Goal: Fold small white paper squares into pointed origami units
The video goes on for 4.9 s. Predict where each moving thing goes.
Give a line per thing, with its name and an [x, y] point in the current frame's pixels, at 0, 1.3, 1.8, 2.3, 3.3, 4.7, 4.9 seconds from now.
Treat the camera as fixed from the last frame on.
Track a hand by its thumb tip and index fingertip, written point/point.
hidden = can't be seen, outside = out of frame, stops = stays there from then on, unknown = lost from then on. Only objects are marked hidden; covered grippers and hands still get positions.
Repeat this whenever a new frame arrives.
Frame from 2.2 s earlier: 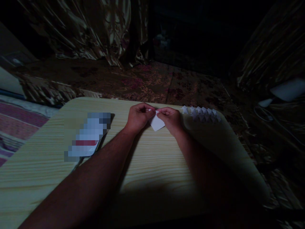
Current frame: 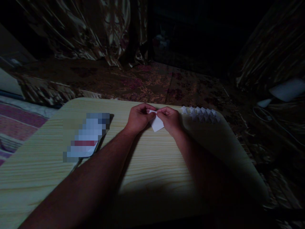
white folded origami paper: [157, 123] [155, 124] [155, 123] [156, 122] [159, 121] [154, 114] [153, 116]

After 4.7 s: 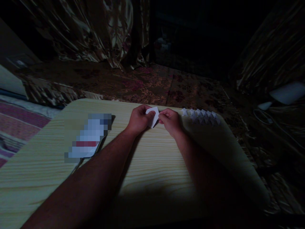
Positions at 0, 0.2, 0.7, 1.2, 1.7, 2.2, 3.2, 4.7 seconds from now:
white folded origami paper: [154, 116] [154, 117] [156, 120] [156, 121] [156, 121] [156, 122] [155, 124] [156, 113]
left hand: [156, 113]/[153, 112] [155, 113]/[154, 110] [159, 117]/[158, 112] [159, 119]/[158, 111] [159, 120]/[159, 111] [160, 120]/[160, 111] [162, 121]/[162, 111] [153, 113]/[153, 105]

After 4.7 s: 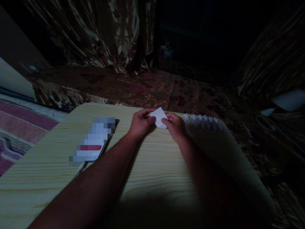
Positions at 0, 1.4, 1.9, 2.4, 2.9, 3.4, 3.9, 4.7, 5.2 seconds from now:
left hand: [157, 118]/[156, 110] [156, 118]/[158, 113] [154, 116]/[156, 111] [159, 117]/[154, 118] [156, 116]/[154, 118] [156, 116]/[154, 119] [162, 121]/[159, 112] [161, 121]/[161, 116] [163, 121]/[163, 118]
right hand: [162, 118]/[163, 118] [162, 119]/[159, 116] [162, 120]/[159, 117] [161, 120]/[160, 114] [159, 122]/[158, 115] [160, 122]/[158, 114] [161, 120]/[160, 115] [163, 120]/[163, 116] [164, 119]/[163, 118]

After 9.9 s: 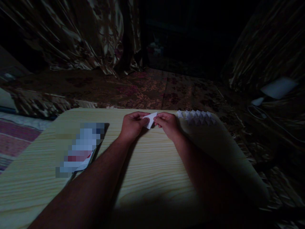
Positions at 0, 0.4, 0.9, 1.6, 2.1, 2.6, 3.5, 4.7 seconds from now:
right hand: [154, 118]/[155, 118] [154, 119]/[157, 122] [156, 117]/[160, 119] [163, 110]/[160, 116] [154, 118]/[156, 122] [152, 120]/[154, 124] [150, 125]/[152, 127] [150, 124]/[152, 127]

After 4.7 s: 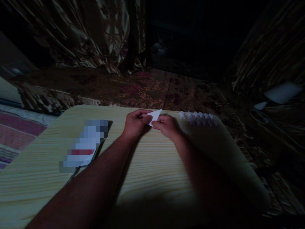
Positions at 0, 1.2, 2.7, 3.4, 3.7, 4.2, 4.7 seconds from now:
right hand: [153, 123]/[155, 126] [155, 120]/[156, 118] [159, 115]/[161, 120] [155, 118]/[155, 119] [155, 118]/[158, 122] [153, 120]/[155, 120] [154, 121]/[154, 121]

